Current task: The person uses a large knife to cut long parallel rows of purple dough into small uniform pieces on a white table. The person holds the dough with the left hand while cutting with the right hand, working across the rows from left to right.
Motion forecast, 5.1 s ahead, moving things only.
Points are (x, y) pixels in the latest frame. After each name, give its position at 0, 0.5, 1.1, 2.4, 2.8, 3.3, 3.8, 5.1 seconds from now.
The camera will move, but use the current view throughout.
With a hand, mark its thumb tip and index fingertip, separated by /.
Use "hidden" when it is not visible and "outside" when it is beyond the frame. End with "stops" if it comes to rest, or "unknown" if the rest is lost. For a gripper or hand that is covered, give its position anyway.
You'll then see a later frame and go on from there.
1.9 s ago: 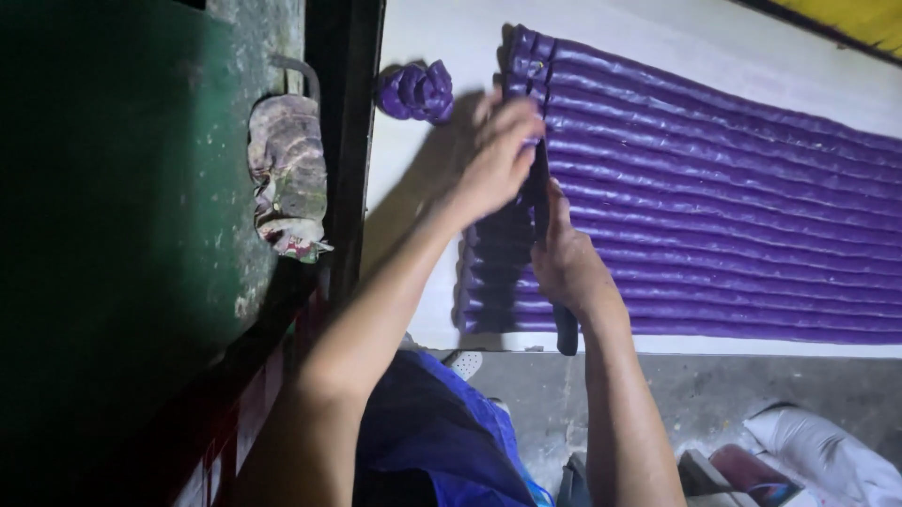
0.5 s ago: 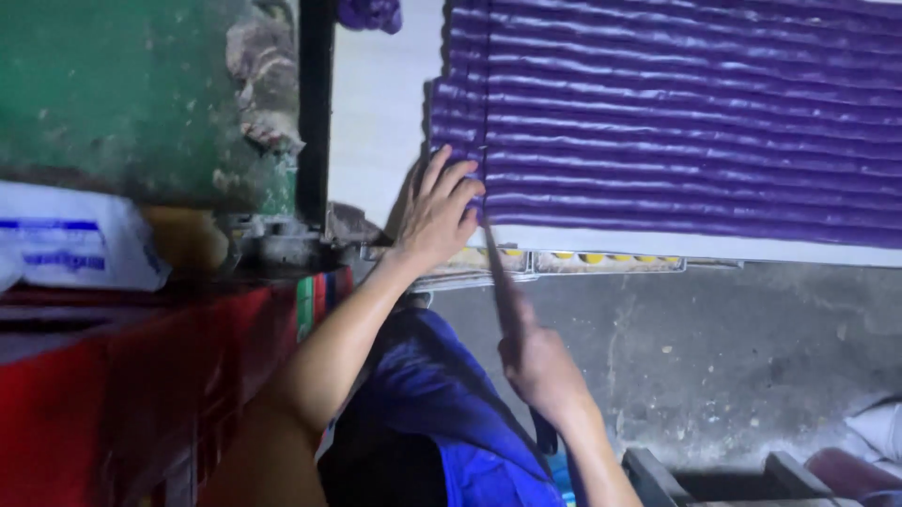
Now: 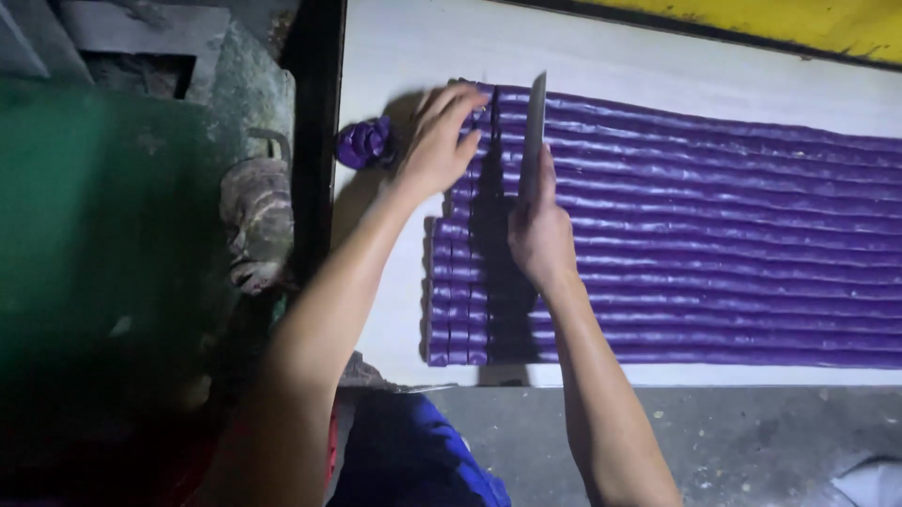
large black-handled knife: (531, 172) (518, 160) (517, 197) (513, 355) (591, 376) (540, 161) (533, 161) (533, 293)
left hand: (478, 132)/(487, 98) (503, 119)/(510, 84) (503, 110)/(510, 82) (480, 352)/(501, 323) (495, 335)/(504, 313) (507, 109)/(514, 75) (520, 122)/(524, 87) (505, 259)/(526, 236)
right hand: (522, 214)/(552, 148) (518, 194)/(532, 127) (519, 219)/(520, 159) (507, 389)/(516, 325) (576, 442)/(617, 364) (537, 195)/(560, 132) (532, 189)/(546, 125) (537, 322)/(541, 250)

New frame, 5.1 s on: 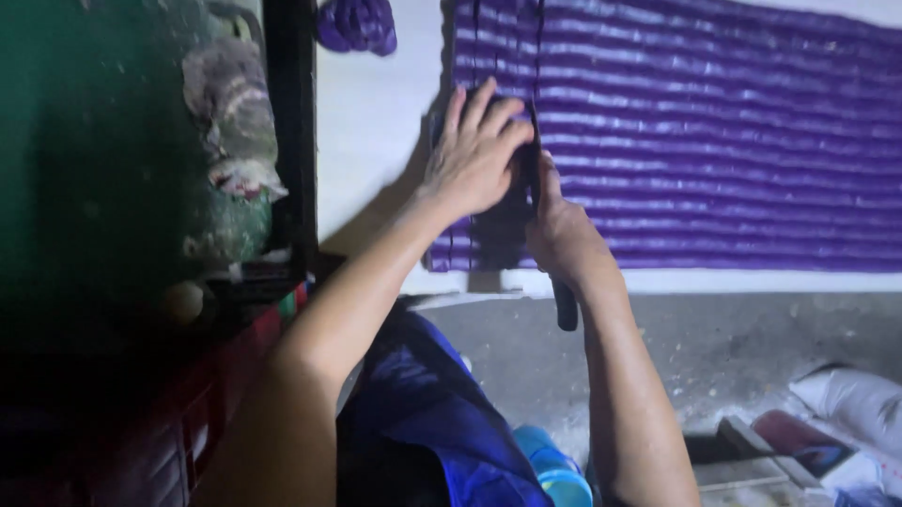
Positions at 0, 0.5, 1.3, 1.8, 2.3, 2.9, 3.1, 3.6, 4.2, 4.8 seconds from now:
large black-handled knife: (538, 197) (529, 271) (565, 38) (562, 41) outside (558, 105) (556, 184) (549, 240) (546, 338) (605, 252)
left hand: (508, 163)/(532, 136) (495, 258)/(518, 228) outside (544, 2)/outside outside (525, 90)/(550, 51) (536, 84)/(549, 50) (530, 161)/(543, 136) (520, 258)/(530, 229) (549, 147)/(550, 101)
right hand: (543, 227)/(547, 151) (532, 300)/(536, 235) (561, 83)/outside (556, 88)/(583, 5) (562, 10)/outside (562, 128)/(565, 59) (563, 214)/(562, 141) (562, 259)/(560, 194) (540, 370)/(537, 314) (588, 292)/(622, 222)

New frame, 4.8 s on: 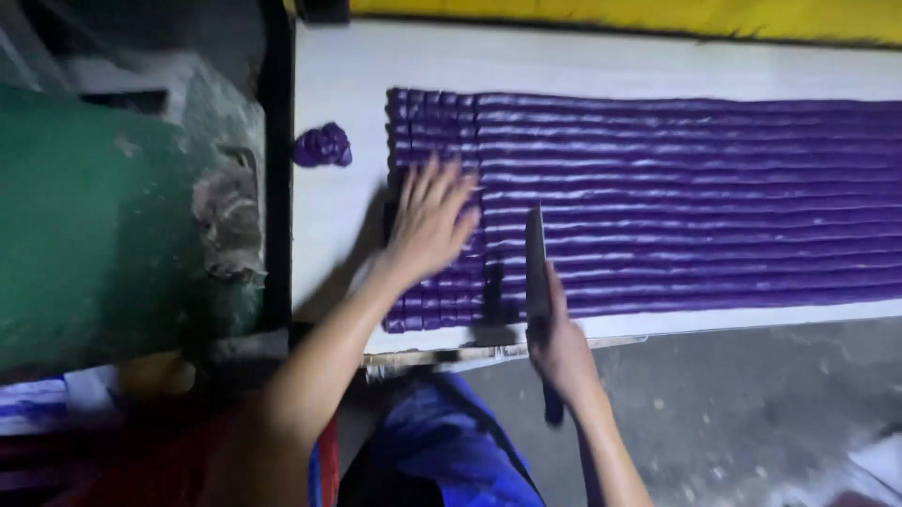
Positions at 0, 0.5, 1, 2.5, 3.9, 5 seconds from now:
large black-handled knife: (540, 296) (505, 132) (502, 111) (518, 311) (518, 133) (524, 243)
left hand: (480, 212)/(476, 177) (475, 162)/(471, 123) (465, 106)/(496, 80) (501, 241)/(504, 216) (507, 108)/(509, 75) (502, 173)/(511, 143)
right hand: (530, 333)/(549, 267) (502, 163)/(510, 109) (497, 127)/(505, 80) (520, 336)/(518, 281) (519, 162)/(525, 104) (527, 263)/(526, 206)

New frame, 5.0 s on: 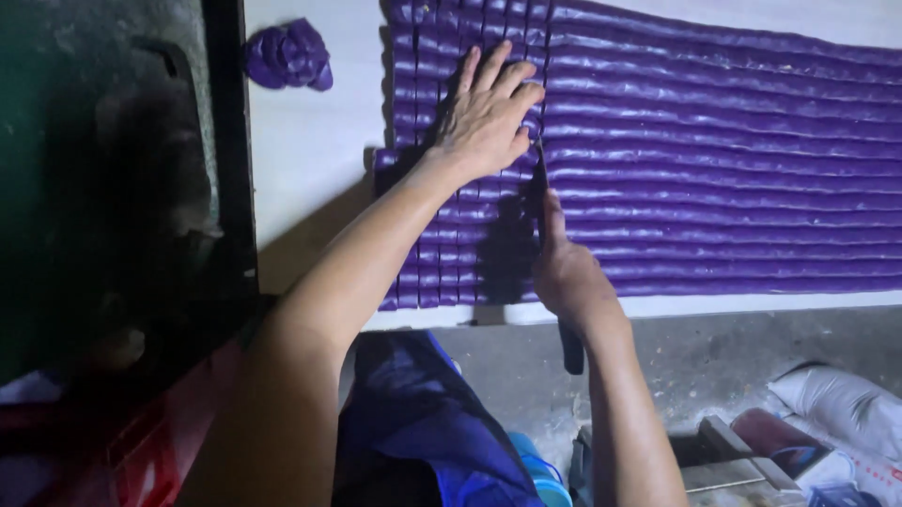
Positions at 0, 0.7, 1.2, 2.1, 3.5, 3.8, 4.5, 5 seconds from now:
large black-handled knife: (547, 237) (539, 322) (644, 330) (572, 88) (567, 240) (563, 312) (712, 406) (612, 257)
left hand: (524, 132)/(541, 93) (519, 288)/(538, 261) (510, 305)/(532, 266) (560, 44)/outside (530, 208)/(562, 180) (546, 206)/(562, 183) (506, 276)/(521, 250) (582, 129)/(586, 68)
right hand: (549, 264)/(555, 188) (540, 338)/(546, 272) (617, 379)/(681, 312) (567, 126)/(593, 50) (569, 257)/(574, 196) (573, 350)/(567, 271) (668, 456)/(741, 400) (582, 300)/(597, 243)

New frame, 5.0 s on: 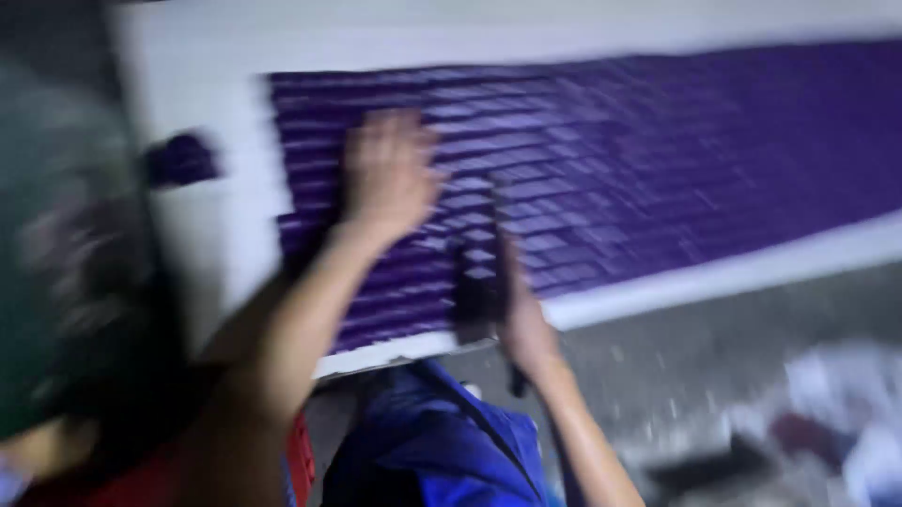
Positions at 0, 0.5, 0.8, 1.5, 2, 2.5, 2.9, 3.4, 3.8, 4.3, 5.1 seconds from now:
large black-handled knife: (503, 270) (457, 125) (451, 124) (453, 164) (464, 222) (476, 295) (471, 307) (526, 248) (464, 118) (461, 111) (481, 233)
left hand: (441, 169)/(425, 122) (435, 188)/(431, 145) (427, 123)/(420, 86) (435, 99)/(432, 73) (442, 157)/(446, 123) (452, 222)/(452, 196) (451, 312)/(460, 281) (458, 319)/(458, 289) (424, 138)/(422, 117) (439, 109)/(450, 71) (457, 173)/(460, 147)
right hand: (486, 313)/(487, 261) (455, 159)/(460, 97) (454, 156)/(457, 100) (458, 186)/(452, 128) (475, 248)/(463, 184) (481, 325)/(478, 262) (472, 323)/(473, 269) (508, 294)/(541, 225) (465, 151)/(467, 94) (464, 135)/(465, 72) (494, 264)/(480, 196)

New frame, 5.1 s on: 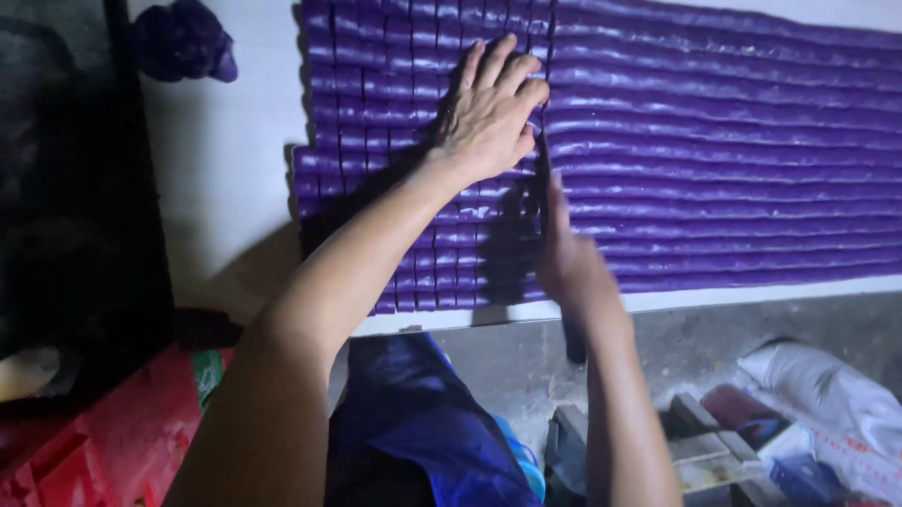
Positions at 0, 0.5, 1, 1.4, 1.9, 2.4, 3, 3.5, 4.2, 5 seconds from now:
large black-handled knife: (550, 218) (541, 305) (554, 396) (590, 120) (574, 80) (573, 154) (566, 249) (553, 327) (631, 319) (593, 83)
left hand: (528, 131)/(541, 99) (522, 207)/(534, 183) (511, 284)/(523, 261) (517, 161)/(526, 140) (561, 32)/outside (555, 30)/outside (559, 146)/(568, 111) (542, 276)/(552, 257) (529, 288)/(540, 264) (571, 38)/outside
right hand: (557, 257)/(558, 172) (544, 340)/(549, 268) (543, 419)/(548, 376) (570, 161)/(609, 85) (572, 119)/(600, 34) (576, 185)/(581, 104) (569, 284)/(574, 209) (558, 344)/(560, 281) (614, 343)/(660, 285) (587, 116)/(610, 45)

